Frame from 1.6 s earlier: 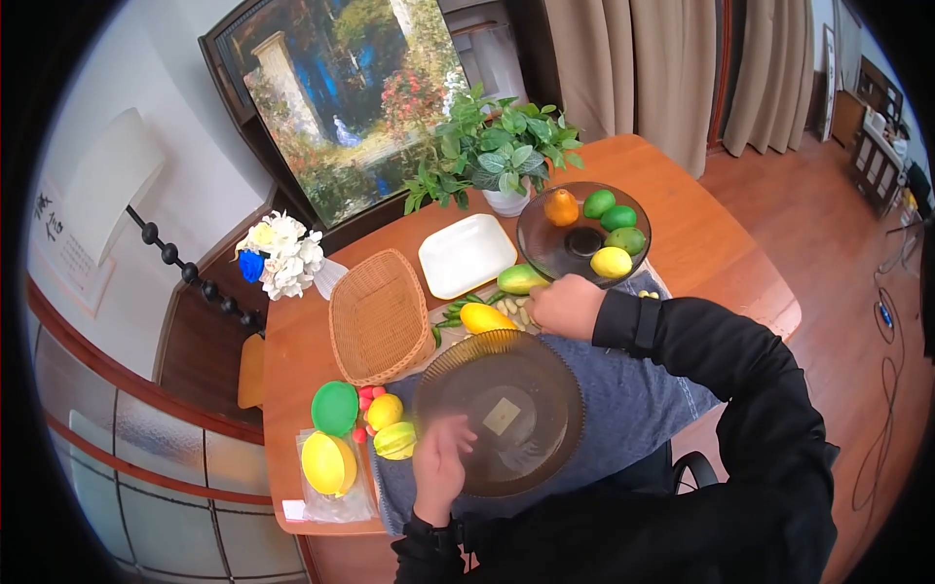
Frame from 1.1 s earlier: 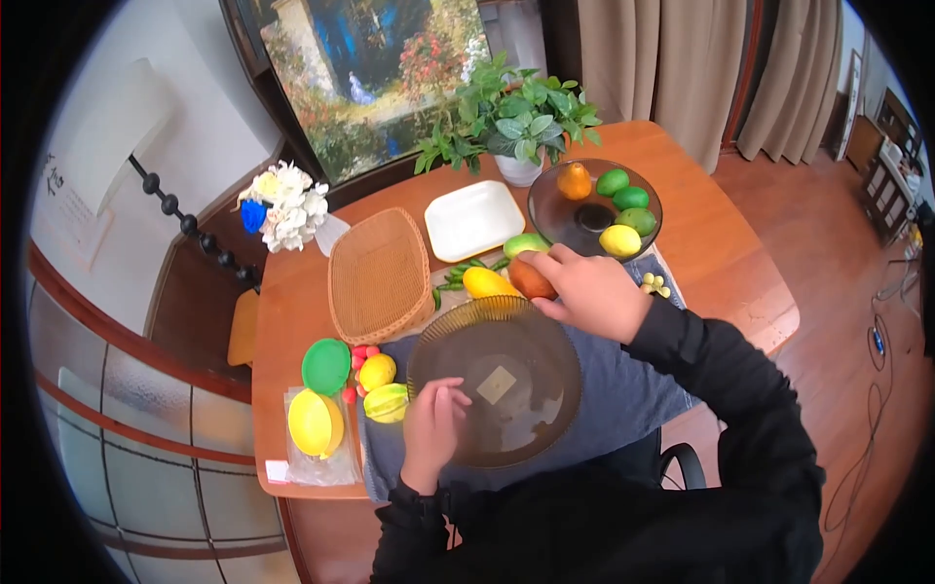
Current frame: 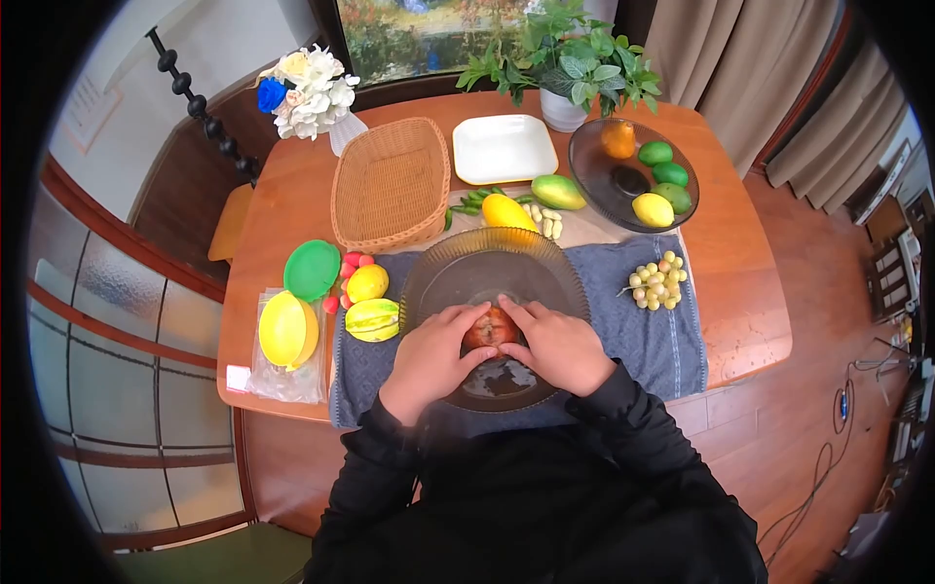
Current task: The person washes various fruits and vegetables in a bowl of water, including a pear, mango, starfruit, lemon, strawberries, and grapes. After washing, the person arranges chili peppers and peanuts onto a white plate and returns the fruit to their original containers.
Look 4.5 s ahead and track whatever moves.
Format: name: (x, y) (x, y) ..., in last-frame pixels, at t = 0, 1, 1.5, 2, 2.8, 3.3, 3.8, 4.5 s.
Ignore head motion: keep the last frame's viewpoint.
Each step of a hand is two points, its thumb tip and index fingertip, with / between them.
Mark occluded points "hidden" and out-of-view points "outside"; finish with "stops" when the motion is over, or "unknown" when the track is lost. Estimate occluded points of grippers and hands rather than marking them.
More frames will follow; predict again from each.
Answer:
red-orange pomegranate: (491, 331) (494, 338) (500, 342) (508, 367) (503, 352) (510, 362) (504, 354) (503, 351)
left hand: (489, 351)/(485, 304) (490, 344)/(483, 313) (492, 352)/(486, 324) (489, 345)/(486, 325) (500, 379)/(492, 321) (492, 366)/(492, 324) (487, 364)/(494, 323) (484, 362)/(491, 337)
right hand: (508, 346)/(508, 309) (505, 344)/(503, 304) (514, 337)/(500, 312) (513, 346)/(501, 329) (502, 356)/(504, 325) (502, 357)/(515, 340) (496, 364)/(511, 327) (514, 348)/(511, 311)

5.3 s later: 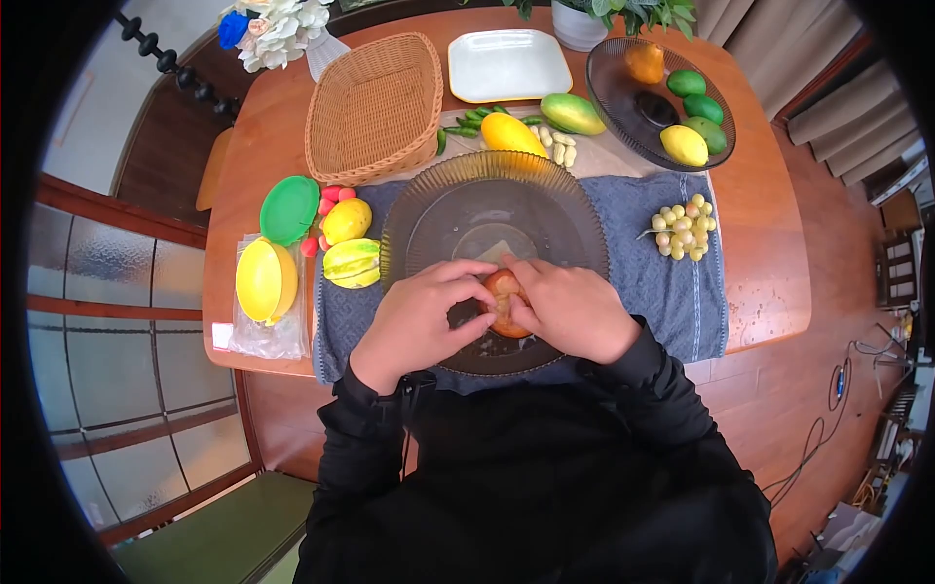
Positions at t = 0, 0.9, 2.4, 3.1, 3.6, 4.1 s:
red-orange pomegranate: (508, 304) (508, 303) (514, 304) (502, 287) (505, 287) (506, 281)
left hand: (484, 321)/(484, 304) (484, 311)/(477, 293) (485, 306)/(487, 286) (488, 307)/(489, 258) (489, 313)/(494, 249) (493, 307)/(480, 261)
right hand: (514, 303)/(514, 262) (513, 307)/(513, 257) (515, 295)/(515, 257) (513, 306)/(507, 261) (520, 302)/(505, 248) (509, 294)/(500, 243)

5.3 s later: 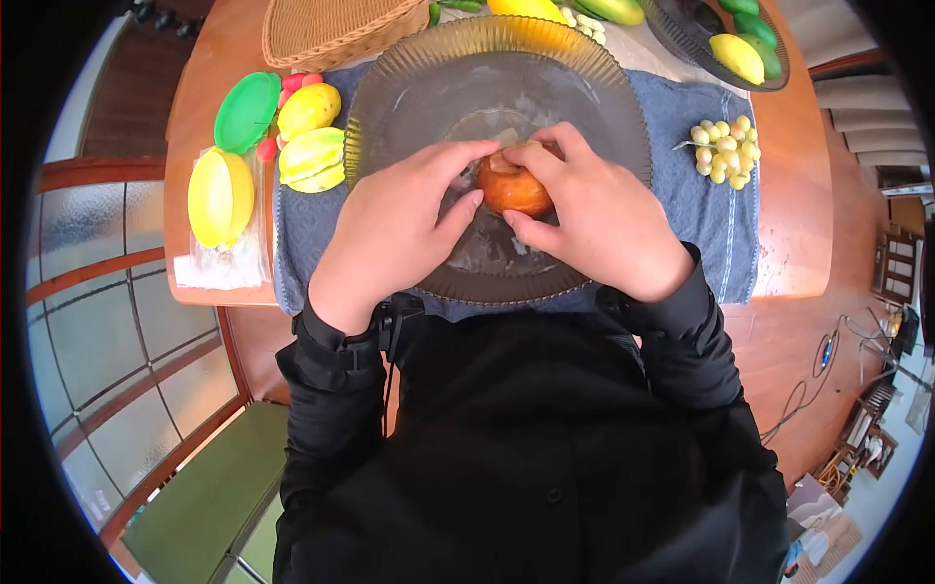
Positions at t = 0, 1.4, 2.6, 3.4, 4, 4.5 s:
red-orange pomegranate: (517, 181) (502, 187) (512, 139) (641, 63) outside outside
left hand: (471, 197)/(493, 148) (484, 187)/(474, 151) (492, 213)/(461, 99) (481, 201)/(459, 100) (474, 200)/(467, 118) (471, 201)/(471, 125)
right hand: (515, 215)/(518, 163) (509, 227)/(503, 140) (543, 176)/(544, 94) (647, 109)/(694, 42) outside outside/(689, 1)

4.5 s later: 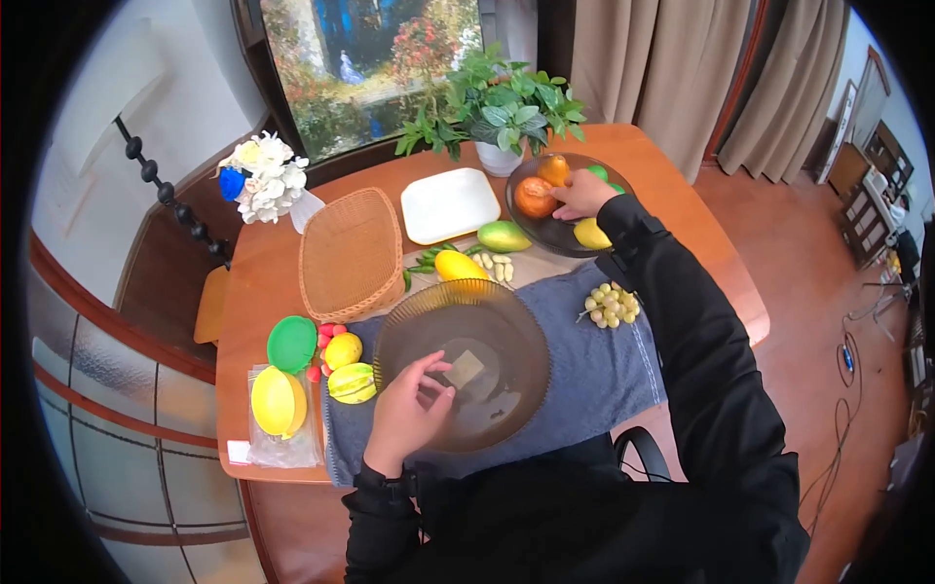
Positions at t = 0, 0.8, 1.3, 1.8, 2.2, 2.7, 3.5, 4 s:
green-yellow mango: (504, 237) (483, 279) (463, 319) (462, 383) stops
left hand: (450, 395)/(440, 353) (448, 393)/(442, 358) (447, 384)/(423, 340) (463, 403)/(453, 363) (458, 397)/(453, 369) (458, 393)/(451, 361) (466, 406)/(454, 356) (449, 379)/(447, 373)
right hand: (550, 190)/(557, 204) (487, 237)/(483, 230) (462, 333)/(473, 281) (478, 394)/(474, 356) (482, 397)/(462, 361) (473, 380)/(477, 354) (472, 385)/(472, 352) (467, 398)/(461, 357)

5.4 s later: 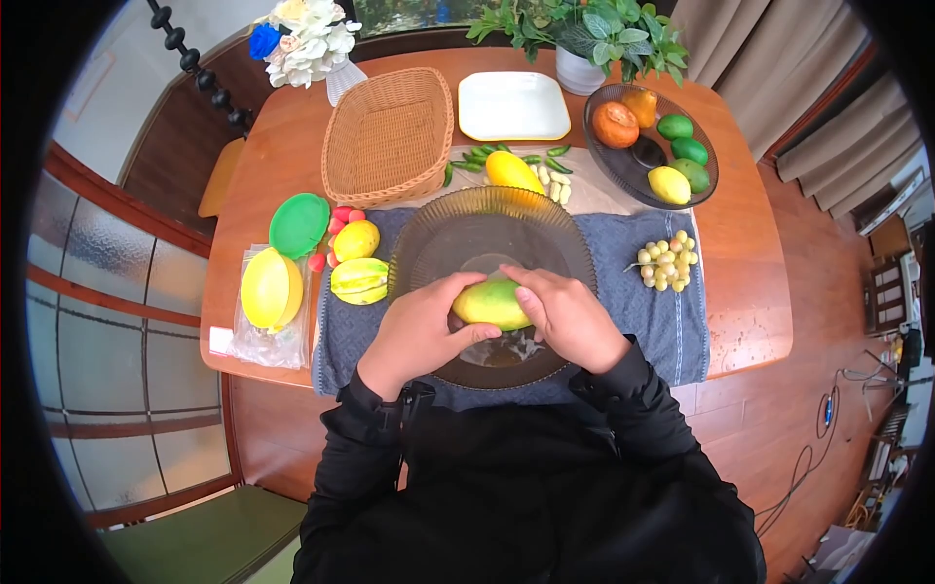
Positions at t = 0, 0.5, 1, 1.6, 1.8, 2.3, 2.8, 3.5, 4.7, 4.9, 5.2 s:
left hand: (491, 327)/(479, 279) (479, 309)/(480, 267) (474, 295)/(477, 282) (475, 297)/(479, 274) (477, 302)/(475, 268) (482, 325)/(480, 266) (490, 325)/(476, 265) (477, 318)/(474, 270) (483, 321)/(474, 269) (480, 319)/(472, 267) (476, 314)/(464, 262)
right hand: (513, 295)/(507, 270) (502, 318)/(507, 263) (513, 303)/(503, 261) (525, 285)/(514, 258) (523, 289)/(516, 261) (507, 322)/(502, 267) (503, 325)/(500, 262) (496, 328)/(496, 282) (502, 314)/(505, 263) stops

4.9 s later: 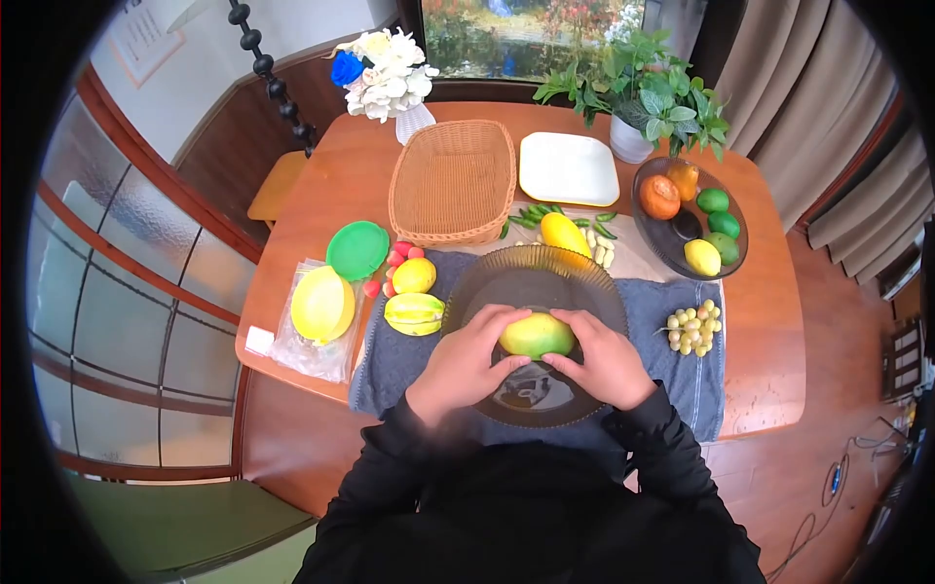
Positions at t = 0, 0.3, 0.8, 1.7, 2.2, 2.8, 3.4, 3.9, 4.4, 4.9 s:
green-yellow mango: (536, 336) (534, 336) (488, 267) (457, 157) (455, 155) (455, 159) (463, 165) stops
left hand: (527, 361)/(526, 315) (524, 356)/(520, 310) (474, 290)/(460, 243) (448, 150)/(439, 149) (446, 150)/(438, 156) (437, 164)/(425, 157) (411, 218)/(410, 177) (396, 336)/(392, 285) (404, 342)/(398, 293) (404, 343)/(401, 295)
right hand: (547, 360)/(556, 314) (550, 358)/(555, 313) (569, 340)/(581, 298) (572, 353)/(573, 335) (574, 334)/(571, 325) (598, 333)/(597, 318) (640, 303)/(640, 285) (672, 289)/(660, 291) (695, 301)/(686, 305) (690, 304)/(684, 307)

